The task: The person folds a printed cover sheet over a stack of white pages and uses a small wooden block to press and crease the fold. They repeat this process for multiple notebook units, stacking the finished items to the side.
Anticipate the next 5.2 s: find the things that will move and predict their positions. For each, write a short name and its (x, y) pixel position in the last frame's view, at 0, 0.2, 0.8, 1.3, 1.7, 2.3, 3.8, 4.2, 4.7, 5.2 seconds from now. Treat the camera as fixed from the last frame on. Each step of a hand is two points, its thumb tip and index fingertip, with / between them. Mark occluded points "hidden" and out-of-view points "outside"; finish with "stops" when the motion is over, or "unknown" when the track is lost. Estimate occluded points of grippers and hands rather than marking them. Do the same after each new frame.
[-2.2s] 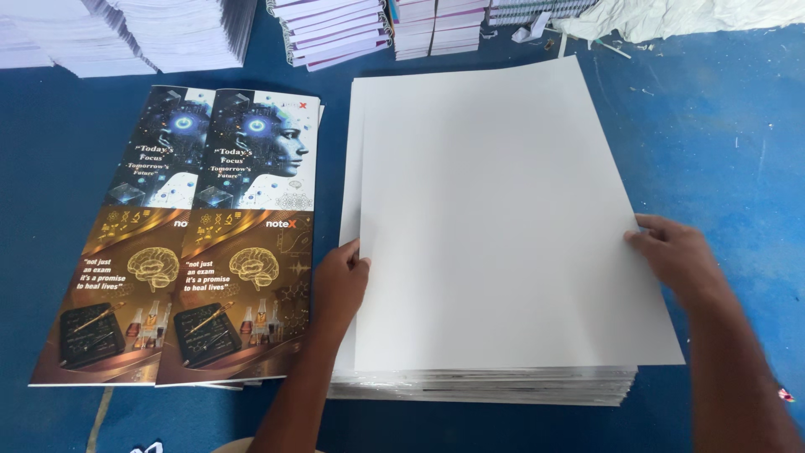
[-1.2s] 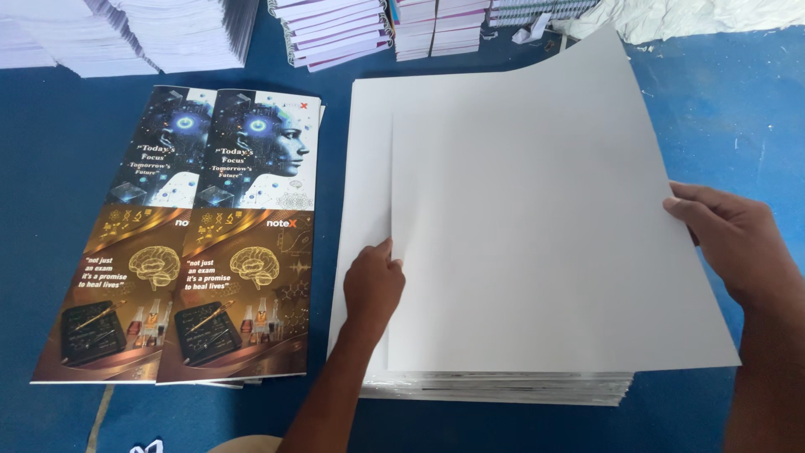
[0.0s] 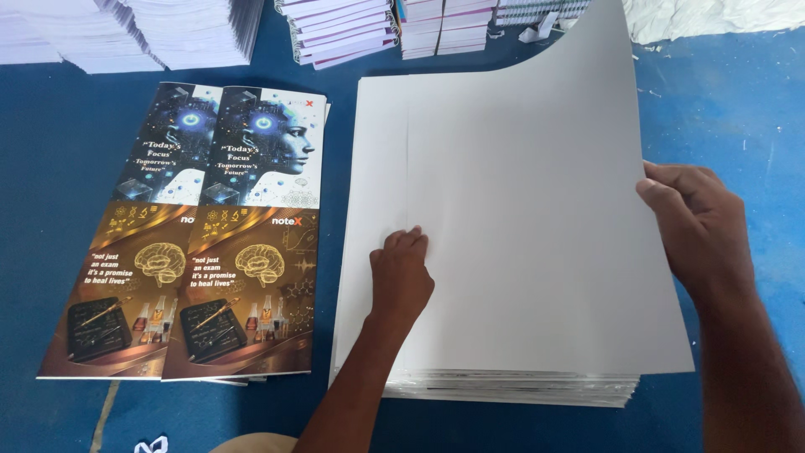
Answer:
printed cover sheet with white inside: (541, 214) (543, 214) (518, 217) (536, 215) (525, 210) (497, 197) (478, 201) stops
left hand: (413, 265)/(423, 241) (414, 264)/(427, 240) (428, 235)/(419, 251) (424, 250)/(427, 229) (429, 240)/(428, 233) (420, 219)/(414, 231) (426, 208)/(420, 224) (429, 212)/(414, 233) (422, 224)/(391, 211) (420, 226)/(392, 209)
right hand: (652, 183)/(644, 172) (657, 181)/(643, 172) (609, 198)/(589, 170) (554, 216)/(534, 188) (509, 227)/(503, 187) (467, 238)/(464, 203) (480, 190)/(498, 150) (487, 188)/(513, 144) (476, 200)/(502, 152) (473, 203)/(500, 154)

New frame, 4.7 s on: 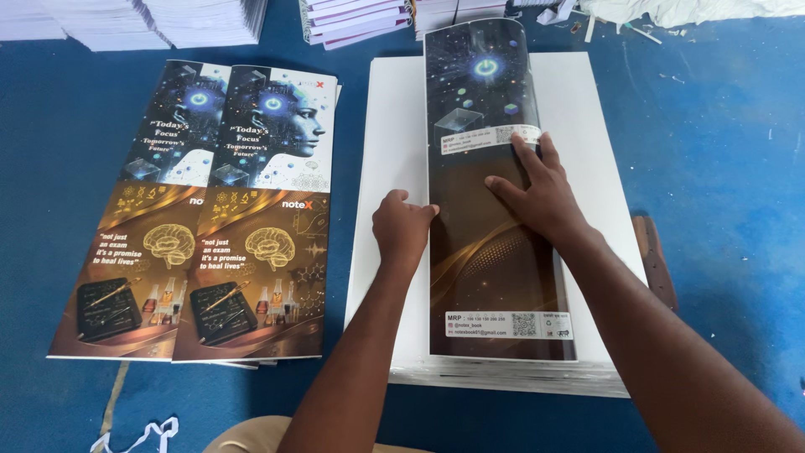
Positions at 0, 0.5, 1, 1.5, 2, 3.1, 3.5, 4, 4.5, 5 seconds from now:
left hand: (434, 208)/(403, 195) (432, 211)/(403, 194) (428, 212)/(405, 194) (429, 206)/(426, 183) (442, 210)/(442, 201) (467, 216)/(477, 188) (488, 245)/(475, 182) stops
right hand: (489, 184)/(517, 136) (487, 187)/(515, 138) (483, 191)/(509, 141) (480, 190)/(507, 142) (482, 191)/(508, 144) (479, 192)/(505, 152) (482, 194)/(508, 154) (500, 190)/(513, 157) (530, 198)/(524, 177) (561, 219)/(549, 210)

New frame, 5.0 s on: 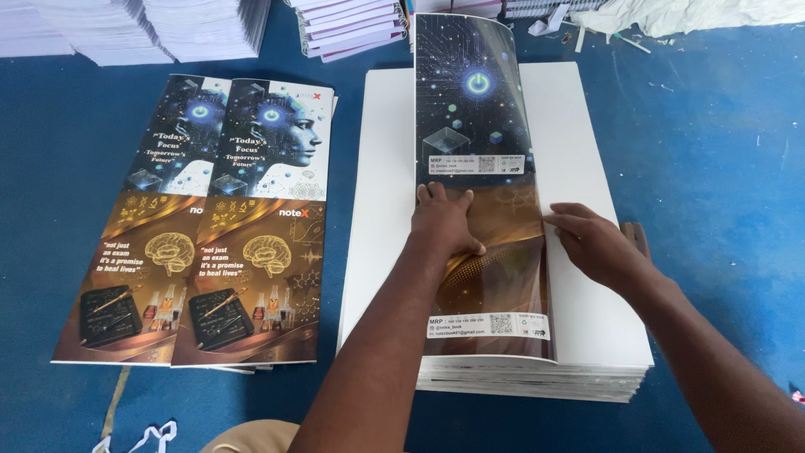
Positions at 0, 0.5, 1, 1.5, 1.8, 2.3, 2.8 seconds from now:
small brown wooden block: (636, 243) (636, 243) (636, 243) (646, 267) (655, 239) (561, 206) (533, 234)
right hand: (557, 230)/(545, 221) (612, 232)/(605, 229) (640, 239)/(642, 241) (635, 265)/(656, 257) (645, 237)/(664, 231) (571, 214)/(556, 185) (537, 243)/(522, 218)

